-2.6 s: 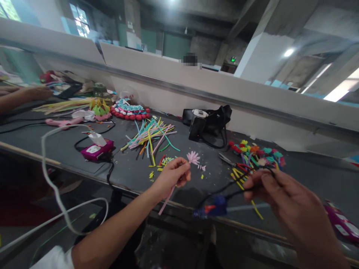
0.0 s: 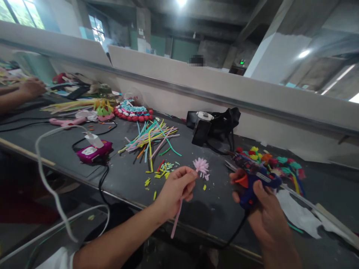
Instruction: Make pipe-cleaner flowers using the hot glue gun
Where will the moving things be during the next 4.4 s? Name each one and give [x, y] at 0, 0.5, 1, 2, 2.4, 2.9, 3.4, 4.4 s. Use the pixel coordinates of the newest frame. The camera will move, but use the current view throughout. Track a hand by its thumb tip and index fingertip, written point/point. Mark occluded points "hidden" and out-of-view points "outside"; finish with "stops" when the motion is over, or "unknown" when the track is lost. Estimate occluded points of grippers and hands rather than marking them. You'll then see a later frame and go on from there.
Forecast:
pink pipe-cleaner flower: [200, 167] [193, 161] [194, 164] [195, 165] [195, 165] [195, 166] [192, 165] [192, 161]
blue hot glue gun: [254, 180] [230, 191] [222, 190] [220, 189] [220, 189] [223, 189] [243, 196] [230, 199]
left hand: [200, 173]/[195, 178] [194, 167]/[190, 173] [195, 168]/[191, 173] [196, 169]/[191, 175] [195, 169]/[191, 175] [195, 169]/[191, 175] [192, 168]/[189, 174] [192, 165]/[188, 170]
right hand: [253, 180]/[244, 173] [221, 201]/[217, 196] [216, 201]/[214, 196] [217, 197]/[216, 197] [216, 198]/[217, 196] [216, 199]/[217, 199] [231, 203]/[229, 193] [226, 185]/[223, 181]

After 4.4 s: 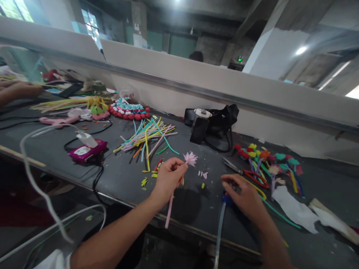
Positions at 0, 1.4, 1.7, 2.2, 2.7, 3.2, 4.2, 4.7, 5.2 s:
pink pipe-cleaner flower: [190, 160] [196, 169] [197, 171] [199, 172] [199, 173] [198, 170] [202, 172] [203, 173] [214, 181]
blue hot glue gun: [228, 197] [247, 215] stops
left hand: [190, 164]/[185, 169] [194, 173]/[191, 178] [196, 175]/[193, 181] [198, 178]/[196, 183] [198, 180]/[197, 185] [196, 173]/[194, 180] [202, 179]/[201, 183] [201, 177]/[199, 183] [214, 188]/[211, 193]
right hand: [224, 184]/[221, 179] [208, 178]/[204, 174] [204, 178]/[202, 176] [204, 176]/[203, 175] [204, 176]/[204, 176] [207, 177]/[207, 168] [209, 178]/[208, 174] [213, 177]/[214, 171] [245, 191]/[243, 186]

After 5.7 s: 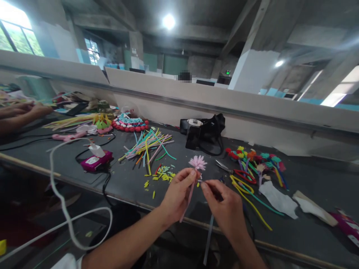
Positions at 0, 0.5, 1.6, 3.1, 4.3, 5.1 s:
pink pipe-cleaner flower: [197, 164] [205, 170] [206, 179] [202, 174] stops
left hand: [198, 173]/[198, 176] [205, 177]/[206, 181] [210, 184]/[210, 185] [207, 186]/[200, 188] [208, 186]/[207, 186] [207, 185]/[212, 192]
right hand: [204, 186]/[203, 187] [201, 193]/[198, 196] [208, 196]/[206, 192] [199, 200]/[197, 206] [200, 202]/[199, 207] [201, 206]/[201, 211]

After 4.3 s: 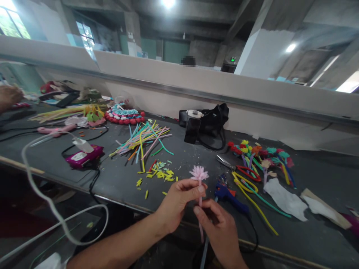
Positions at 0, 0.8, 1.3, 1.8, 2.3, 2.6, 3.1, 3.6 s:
pink pipe-cleaner flower: [199, 176] [201, 178] [185, 207] [178, 229] [181, 223] [201, 257] [186, 258] outside
left hand: [206, 189]/[205, 189] [205, 191]/[211, 199] [198, 230]/[206, 234] outside outside outside outside outside
right hand: [196, 207]/[195, 211] [198, 212]/[197, 217] [196, 252]/[192, 250] outside outside outside outside outside

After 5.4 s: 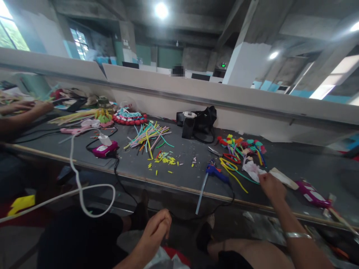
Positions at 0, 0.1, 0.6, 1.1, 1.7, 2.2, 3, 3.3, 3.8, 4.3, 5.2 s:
yellow pipe cleaner with coiled tip: [236, 178] [236, 178] [236, 178] [236, 178] [236, 178] [236, 178] [236, 178] [236, 178] [225, 166] [194, 166] [178, 168]
left hand: [170, 216]/[167, 231] [169, 214]/[163, 229] [185, 184]/[187, 191] [187, 156]/[188, 160] [189, 155]/[179, 161] [178, 146]/[177, 142] [180, 150]/[172, 158] [181, 149]/[177, 157] [180, 148]/[180, 151] [186, 153]/[189, 155] [194, 160]/[193, 165]
right hand: [259, 175]/[262, 179] [262, 175]/[263, 179] [230, 175]/[226, 179] [191, 155]/[182, 153] [188, 159]/[184, 156] [212, 154]/[212, 152] [200, 162]/[198, 164] [203, 157]/[202, 155] [230, 171]/[230, 174] [193, 163]/[194, 168] [194, 163]/[191, 161]

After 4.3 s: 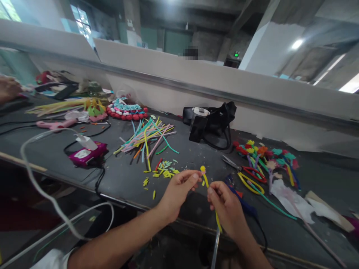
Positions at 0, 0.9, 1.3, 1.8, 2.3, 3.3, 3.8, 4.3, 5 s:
blue hot glue gun: [242, 202] [242, 202] [242, 202] [242, 202] [242, 202] [232, 195] [233, 194] [260, 189] [237, 211]
yellow pipe cleaner with coiled tip: [213, 200] [192, 212] [184, 220] [197, 211] [208, 205] [167, 199] [167, 201] [163, 205] [178, 196]
left hand: [200, 175]/[204, 176] [215, 193]/[211, 197] [214, 197]/[209, 203] [205, 207]/[208, 213] [213, 203]/[212, 211] [187, 172]/[184, 176] [186, 172]/[185, 175] [190, 176]/[189, 180] [193, 177]/[191, 178]
right hand: [209, 189]/[208, 194] [213, 193]/[208, 190] [213, 197]/[206, 192] [209, 200]/[204, 192] [226, 192]/[223, 195] [236, 200]/[230, 187] [236, 199]/[235, 192] [245, 194]/[240, 189] [236, 223]/[219, 215]

